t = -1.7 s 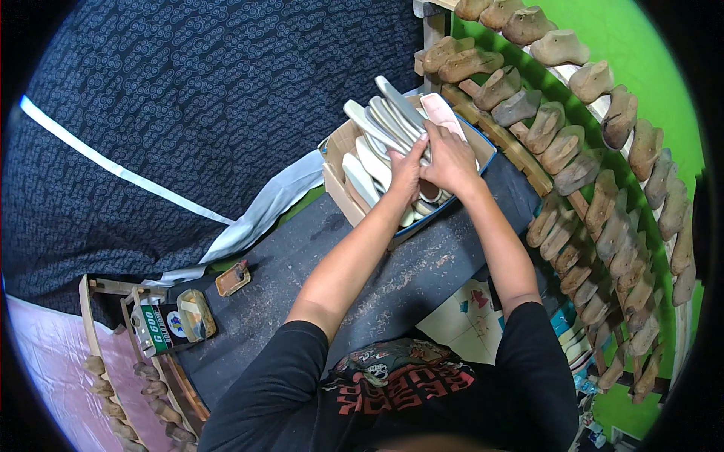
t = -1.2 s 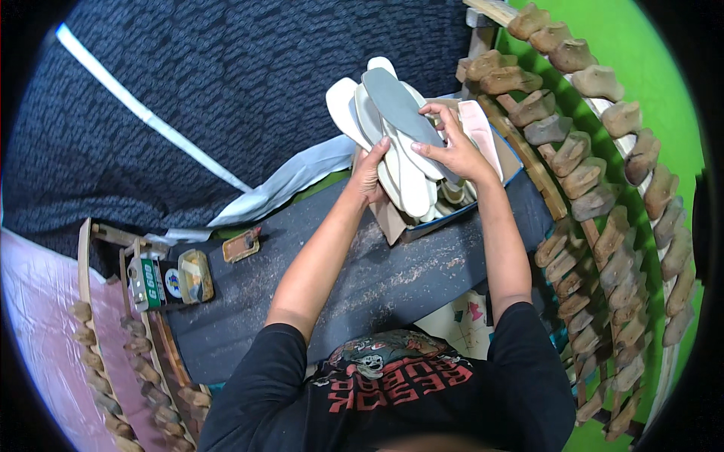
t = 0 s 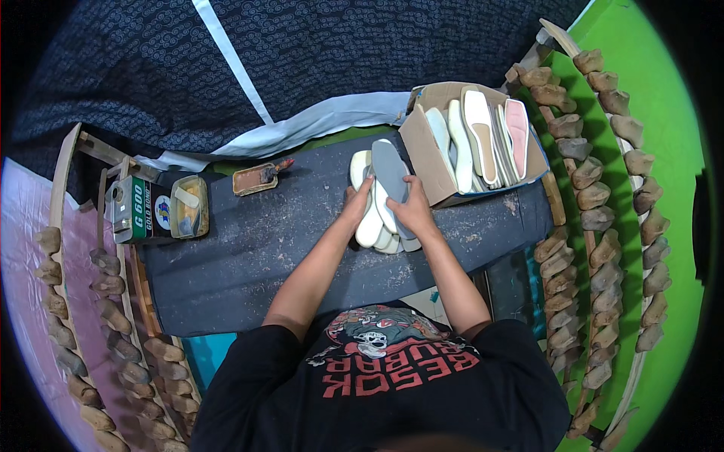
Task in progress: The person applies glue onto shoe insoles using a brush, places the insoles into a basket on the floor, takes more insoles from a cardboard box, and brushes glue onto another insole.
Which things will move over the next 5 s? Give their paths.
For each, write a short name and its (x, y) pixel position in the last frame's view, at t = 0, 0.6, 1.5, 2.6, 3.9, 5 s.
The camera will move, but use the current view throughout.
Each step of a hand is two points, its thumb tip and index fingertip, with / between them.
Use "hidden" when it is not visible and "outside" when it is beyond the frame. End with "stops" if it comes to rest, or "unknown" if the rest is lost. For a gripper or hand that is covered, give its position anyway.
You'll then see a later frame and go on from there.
stack of white insoles: (378, 206) (390, 202) (397, 206) (353, 207) stops
brown and gray insole: (394, 186) (397, 180) (395, 186) (298, 232) (267, 241) (290, 223)
glue brush with red handle: (276, 169) (276, 169) (276, 169) (276, 169) (267, 161) (284, 208)
left hand: (369, 174)/(365, 184) (371, 178)/(361, 183) (380, 195)/(369, 176) (282, 223)/(306, 213) (246, 231)/(272, 216) (265, 215)/(294, 205)
right hand: (391, 199)/(408, 177) (398, 197)/(415, 175) (403, 213)/(413, 185) (320, 210)/(323, 202) (275, 155)/(276, 155) (301, 211)/(293, 199)

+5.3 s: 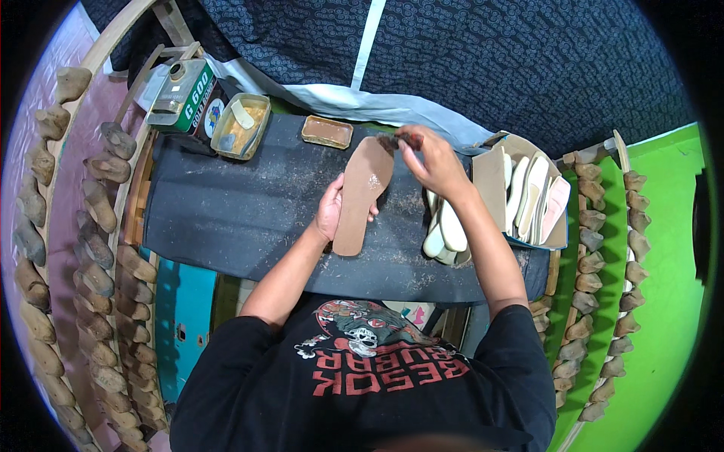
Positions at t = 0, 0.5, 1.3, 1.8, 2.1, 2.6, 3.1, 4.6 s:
brown and gray insole: (361, 195) (346, 189) (342, 182) (300, 192) (283, 191) (297, 185) (334, 182) (341, 192)
glue brush with red handle: (402, 140) (384, 161) (359, 119) (350, 110) (338, 119) (350, 112) (352, 126) (351, 132)
left hand: (339, 174)/(373, 183) (324, 168)/(357, 172) (323, 167)/(355, 174) (278, 176)/(307, 173) (259, 179)/(289, 174) (272, 170)/(305, 168) (316, 163)/(347, 166) (323, 173)/(352, 176)
right hand: (405, 146)/(403, 134) (387, 167)/(385, 155) (362, 125)/(362, 114) (354, 112)/(357, 109) (336, 123)/(342, 119) (355, 106)/(354, 112) (355, 129)/(352, 119) (351, 136)/(352, 127)

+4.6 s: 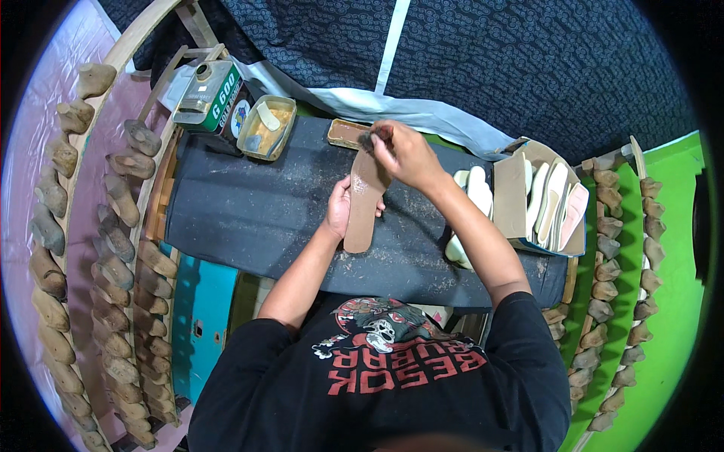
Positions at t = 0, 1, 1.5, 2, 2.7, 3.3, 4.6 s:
brown and gray insole: (365, 195) (319, 200) (330, 179) (364, 150) (365, 150) (351, 157) (297, 172)
glue brush with red handle: (378, 137) (353, 118) (380, 105) (386, 168) (383, 190) (363, 185) (372, 131)
left hand: (348, 177)/(377, 179) (298, 185)/(326, 183) (308, 164)/(336, 157) (338, 133)/(369, 131) (341, 132)/(373, 134) (328, 141)/(358, 136) (274, 164)/(299, 156)
right hand: (377, 140)/(377, 132) (348, 115)/(353, 117) (386, 98)/(380, 104) (386, 178)/(387, 167) (384, 201)/(383, 190) (370, 192)/(365, 180) (366, 126)/(373, 127)

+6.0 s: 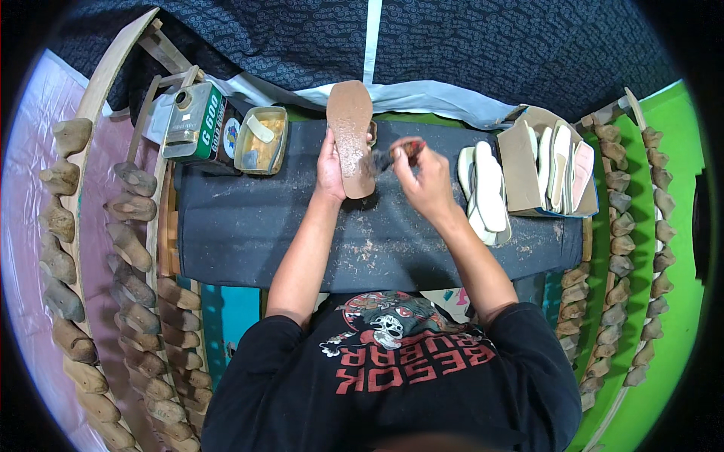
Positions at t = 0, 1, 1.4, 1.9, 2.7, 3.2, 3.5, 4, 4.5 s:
brown and gray insole: (352, 139) (368, 140) (364, 133) (365, 124) (370, 125) (380, 133) (375, 134) (388, 141) (393, 160)
glue brush with red handle: (395, 155) (407, 184) (396, 187) (405, 186) (412, 172) (428, 151) (412, 188) (416, 154) (450, 136)
left hand: (327, 131)/(357, 125) (345, 129)/(374, 125) (339, 123)/(367, 115) (340, 111)/(367, 101) (346, 115)/(370, 105) (356, 123)/(382, 114) (349, 123)/(376, 114) (362, 131)/(388, 122) (370, 149)/(400, 145)
right hand: (398, 152)/(397, 149) (407, 180)/(407, 172) (397, 186)/(399, 179) (407, 185)/(409, 178) (412, 171)/(415, 166) (429, 152)/(432, 144) (413, 188)/(415, 181) (417, 153)/(417, 149) (453, 137)/(452, 132)

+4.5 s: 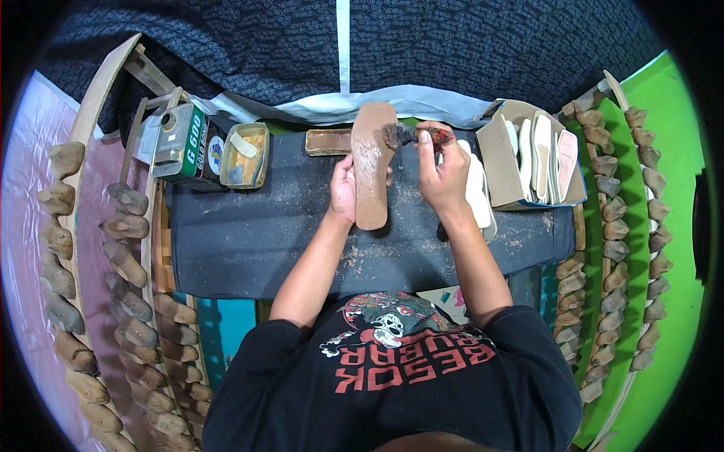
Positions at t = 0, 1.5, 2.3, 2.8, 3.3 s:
brown and gray insole: (371, 165) (295, 203) (372, 216) (379, 187) (330, 244)
glue brush with red handle: (416, 136) (356, 138) stops
left hand: (348, 156)/(377, 150) (262, 193)/(298, 180) (350, 191)/(386, 204) (319, 192)/(352, 195) (276, 279)/(290, 260)
right hand: (424, 137)/(423, 132) (378, 131)/(377, 136) (424, 146)/(377, 155) (443, 140)/(407, 141) (364, 190)/(347, 199)

